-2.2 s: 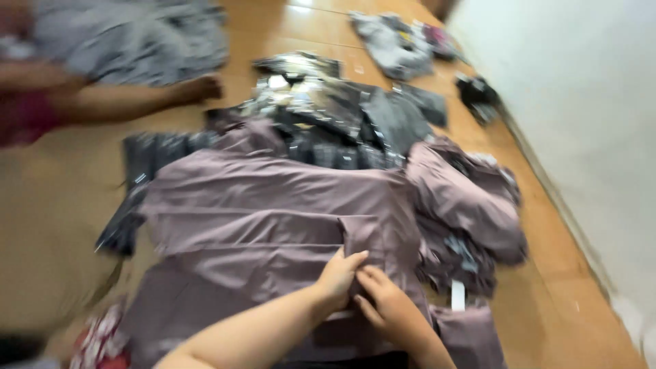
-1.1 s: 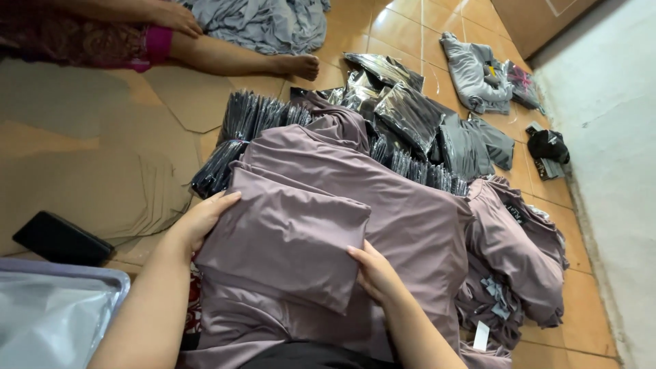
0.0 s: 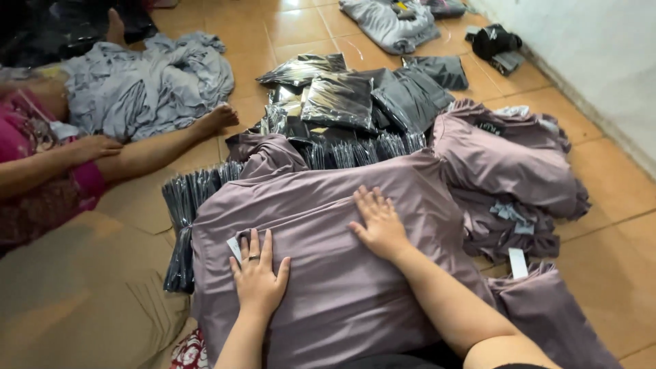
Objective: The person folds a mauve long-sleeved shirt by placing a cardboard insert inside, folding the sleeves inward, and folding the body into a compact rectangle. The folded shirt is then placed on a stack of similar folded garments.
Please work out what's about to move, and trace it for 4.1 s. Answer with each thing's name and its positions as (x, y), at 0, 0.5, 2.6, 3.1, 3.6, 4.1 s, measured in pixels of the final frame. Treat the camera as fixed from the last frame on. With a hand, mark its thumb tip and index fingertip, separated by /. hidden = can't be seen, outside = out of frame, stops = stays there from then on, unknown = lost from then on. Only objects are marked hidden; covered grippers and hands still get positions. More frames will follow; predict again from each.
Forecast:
mauve long-sleeved shirt: (313, 256) (317, 263) (565, 330) (564, 332) (538, 307) (538, 307)
right hand: (350, 223)/(355, 192) (366, 274)/(375, 233) (564, 366)/outside (571, 367)/outside (586, 326)/(610, 321) (488, 245)/(505, 233)

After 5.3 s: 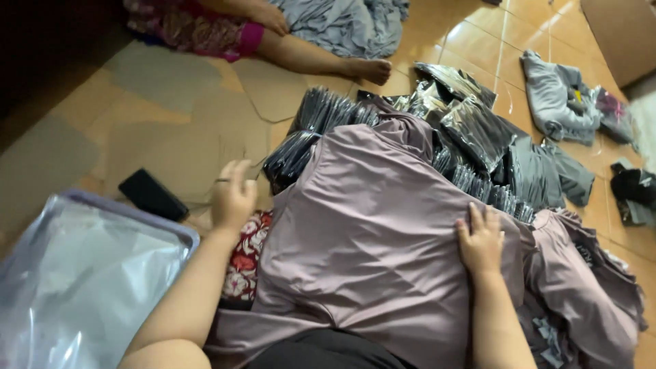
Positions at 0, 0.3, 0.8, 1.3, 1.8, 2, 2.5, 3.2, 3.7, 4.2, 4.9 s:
mauve long-sleeved shirt: (374, 241) (374, 241) (374, 241) (374, 241) (374, 241) (374, 241) (374, 241) (374, 241) (406, 262) (399, 267) (392, 263)
brown cardboard insert: (190, 169) (190, 169) (181, 161) (179, 156) (171, 149) (232, 129) (371, 268) (363, 212) (353, 212) stops
left hand: (250, 181)/(248, 160) (215, 186)/(201, 173) (209, 187)/(190, 171) (207, 185)/(196, 179) (196, 165)/(194, 163) (198, 157)/(201, 151) (282, 215)/(292, 230) (268, 243)/(263, 232) (266, 249)/(263, 249) (262, 266)/(263, 262) (252, 277)/(254, 272)
right hand: (459, 220)/(471, 205) (451, 222)/(464, 207) (455, 221)/(467, 205) (455, 221)/(466, 205) (457, 222)/(468, 207) (457, 224)/(468, 208) (431, 278)/(443, 265) (381, 276)/(365, 259) (364, 274)/(351, 255) (329, 333)/(329, 293) (339, 310)/(331, 294)

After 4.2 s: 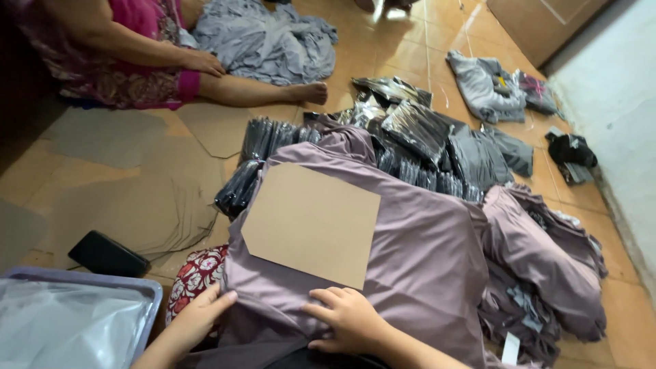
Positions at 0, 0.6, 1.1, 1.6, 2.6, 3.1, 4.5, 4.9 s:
mauve long-sleeved shirt: (374, 266) (369, 264) (363, 269) (367, 263) (355, 256) (352, 259) (353, 269) (348, 271)
left hand: (234, 295)/(235, 291) (226, 308)/(229, 303) unknown
right hand: (309, 344)/(303, 305) (318, 321)/(308, 306) (456, 346)/(440, 328) (518, 355)/(504, 347) (497, 280)/(486, 281) (511, 300)/(511, 296) (491, 306)/(497, 304) (395, 225)/(390, 215)

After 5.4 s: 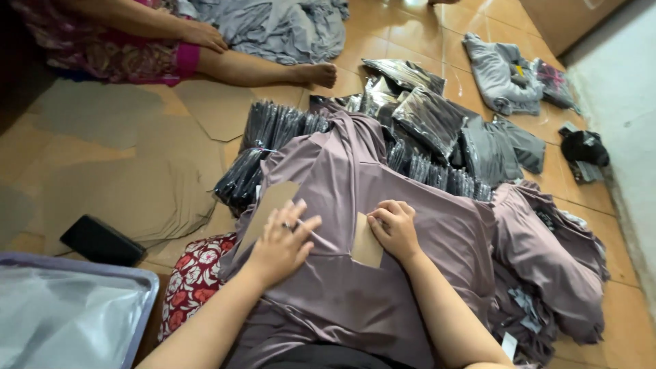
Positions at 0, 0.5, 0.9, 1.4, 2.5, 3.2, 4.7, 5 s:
mauve long-sleeved shirt: (354, 272) (341, 263) (343, 261) (362, 264) (371, 267) (364, 260) (370, 257) (364, 265)
left hand: (310, 244)/(319, 219) (316, 217)/(305, 180) (311, 233)/(299, 172) (298, 210)/(301, 197) (318, 207)/(317, 202) (345, 221)/(340, 205) (320, 144)/(322, 148) (295, 241)/(290, 245)
right hand: (369, 218)/(372, 219) (334, 179)/(340, 182) (377, 120)/(374, 122) (528, 84)/(542, 69) (462, 255)/(450, 245) (370, 209)/(367, 215) (363, 216)/(388, 190) (362, 217)/(361, 216)

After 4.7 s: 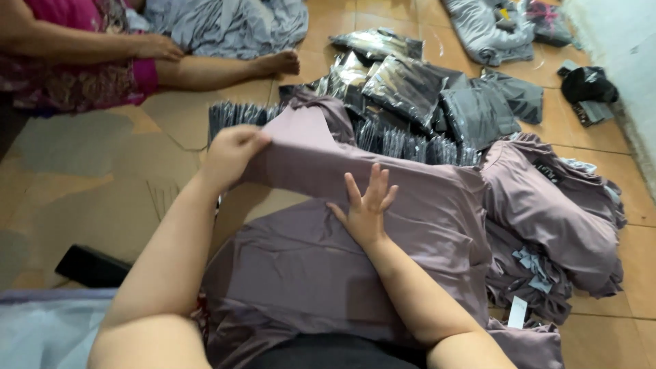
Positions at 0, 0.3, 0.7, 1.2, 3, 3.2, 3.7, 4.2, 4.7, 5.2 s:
mauve long-sleeved shirt: (338, 246) (333, 255) (348, 257) (340, 249) (312, 268) (335, 270) (343, 276) (358, 266) (356, 261) (354, 256)
left hand: (265, 138)/(269, 141) (255, 242)/(253, 247) (245, 244)/(243, 249) (231, 242)/(227, 245) (240, 251)/(244, 250) (245, 248)/(245, 250) (290, 237)/(301, 229) (341, 308)/(362, 249) stops
right hand: (332, 204)/(347, 173) (327, 206)/(328, 204) (440, 231)/(435, 223) (502, 295)/(504, 274) outside outside (468, 271)/(466, 270) (482, 268)/(481, 273) (456, 266)/(468, 246) (489, 271)/(490, 266)

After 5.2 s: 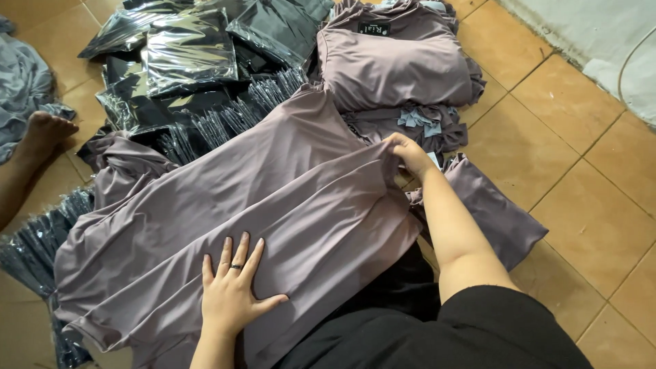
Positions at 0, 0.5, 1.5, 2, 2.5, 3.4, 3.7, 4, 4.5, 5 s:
mauve long-sleeved shirt: (266, 246) (264, 251) (263, 259) (268, 265) (241, 287) (181, 346) (195, 329) (207, 310) (201, 315) (203, 319)
left hand: (288, 299)/(260, 242) (287, 298)/(260, 242) (286, 298)/(261, 245) (277, 274)/(263, 236) (319, 215)/(320, 204) (107, 364)/(116, 327) (112, 328)/(110, 322) (111, 308)/(118, 305) (200, 330)/(155, 311) (199, 332)/(158, 310)
right hand: (385, 152)/(383, 148) (376, 169)/(368, 169) (364, 198)/(353, 182) (360, 207)/(357, 177) (321, 280)/(309, 258) (251, 317)/(229, 301) (216, 247)/(206, 236) (224, 227)/(228, 225) (260, 321)/(231, 288) (251, 282)/(243, 273)

